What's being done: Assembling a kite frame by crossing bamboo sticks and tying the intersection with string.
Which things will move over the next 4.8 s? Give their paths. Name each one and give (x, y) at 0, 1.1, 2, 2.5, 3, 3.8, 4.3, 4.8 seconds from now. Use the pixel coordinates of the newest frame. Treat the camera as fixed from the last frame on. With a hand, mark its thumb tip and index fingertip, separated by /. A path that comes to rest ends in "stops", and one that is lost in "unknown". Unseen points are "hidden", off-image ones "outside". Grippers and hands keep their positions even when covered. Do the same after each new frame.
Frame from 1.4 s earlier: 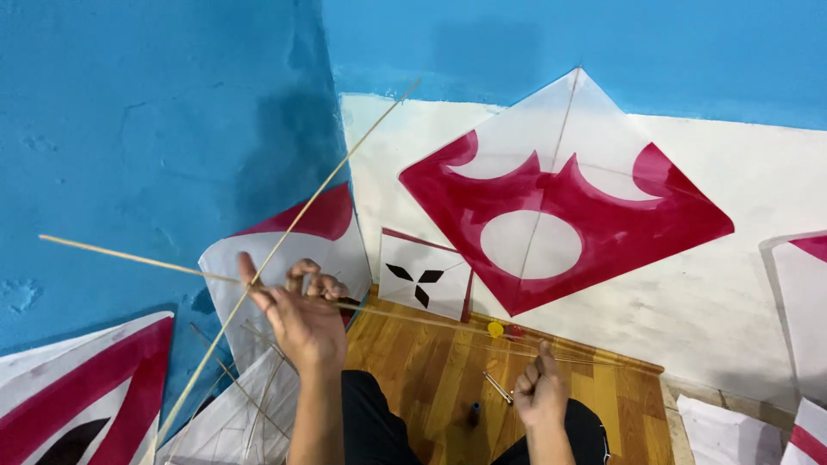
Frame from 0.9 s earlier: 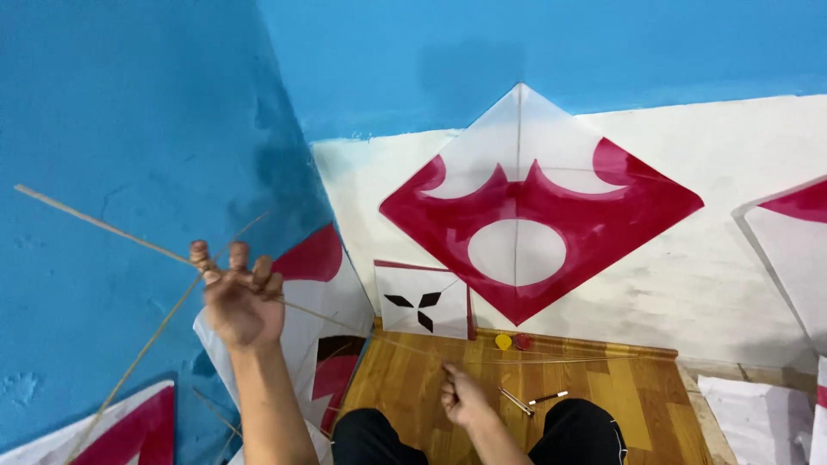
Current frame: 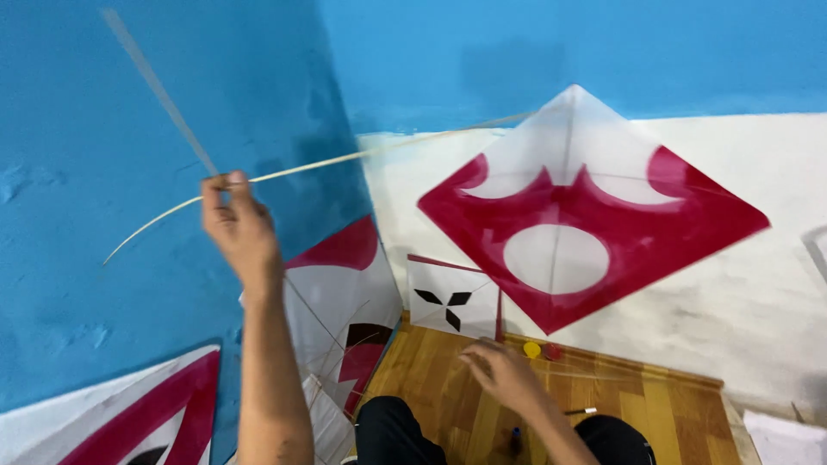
crossed bamboo stick kite frame: (226, 185) (284, 274) (283, 269) (269, 263) (232, 306) (226, 310) (230, 312) (233, 310)
left hand: (237, 175)/(246, 192) (293, 260)/(301, 283) (287, 300)/(227, 290) (449, 254)/(461, 241) (438, 258)/(462, 246) (445, 260)/(450, 259) (447, 261)/(451, 265) (446, 267)/(455, 269)
right hand: (467, 360)/(461, 354) (501, 231)/(508, 188) (491, 260)/(487, 249) (483, 263)/(477, 254) (497, 267)/(489, 253) (493, 262)/(486, 259) (483, 271)/(485, 268) (483, 278)/(478, 273)

